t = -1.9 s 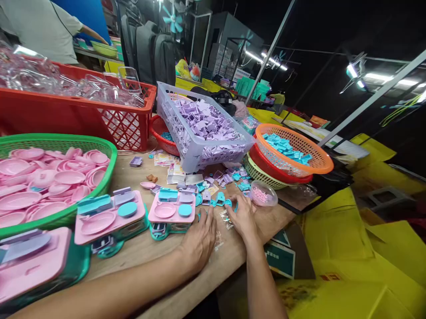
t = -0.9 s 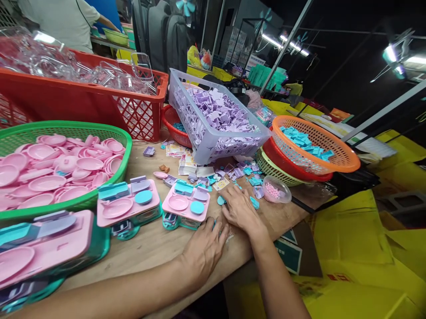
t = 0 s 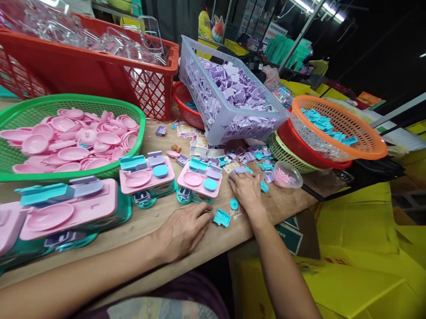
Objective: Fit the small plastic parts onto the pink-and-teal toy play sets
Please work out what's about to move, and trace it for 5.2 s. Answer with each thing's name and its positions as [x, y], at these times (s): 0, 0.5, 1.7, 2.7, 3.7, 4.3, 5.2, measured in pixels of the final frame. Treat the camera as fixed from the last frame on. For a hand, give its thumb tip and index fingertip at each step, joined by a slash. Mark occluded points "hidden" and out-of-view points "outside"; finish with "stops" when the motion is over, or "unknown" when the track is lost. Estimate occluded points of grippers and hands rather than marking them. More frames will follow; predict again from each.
teal round plastic cap: [234, 204] [229, 219] [194, 240] [194, 241] [181, 236] [175, 243] hidden
small teal round plastic piece: hidden hidden [170, 249] [170, 244] [167, 236] [171, 241] hidden
left hand: [207, 225]/[214, 220] [180, 246]/[187, 223] [170, 257]/[181, 243] [168, 250]/[175, 241] [165, 246]/[174, 234] [162, 248]/[175, 238] [1, 214]/[35, 196]
right hand: [229, 179]/[230, 180] [214, 219]/[212, 224] [195, 245]/[189, 220] [199, 249]/[193, 230] [181, 248]/[182, 231] [178, 252]/[177, 236] [106, 217]/[56, 215]

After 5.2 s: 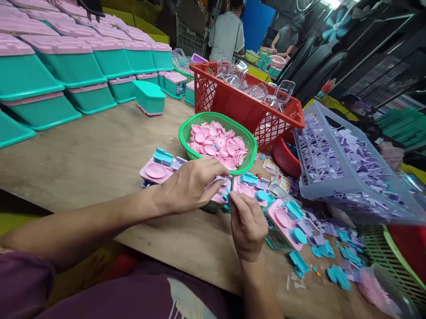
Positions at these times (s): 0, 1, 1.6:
left hand: [224, 181]/[231, 179] [214, 192]/[224, 190] [211, 193]/[221, 190]
right hand: [235, 207]/[231, 193] [228, 201]/[222, 191] [229, 204]/[220, 191]

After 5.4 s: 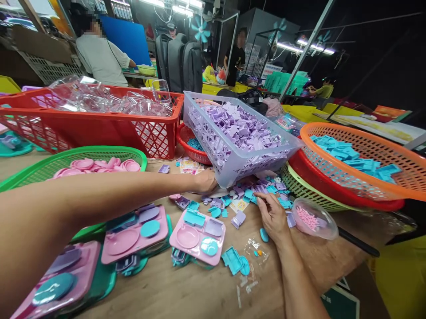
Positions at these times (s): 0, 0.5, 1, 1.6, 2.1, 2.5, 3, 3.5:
teal round plastic cap: [244, 266] [244, 266] [204, 289] [201, 293] [200, 294] [178, 303] [180, 300] [174, 309]
small teal round plastic piece: hidden [197, 175] outside outside outside outside outside outside
right hand: [258, 199]/[253, 193] [262, 199]/[258, 193] [198, 303]/[193, 300] outside/[183, 299] outside/[171, 303] outside outside/[158, 314] outside

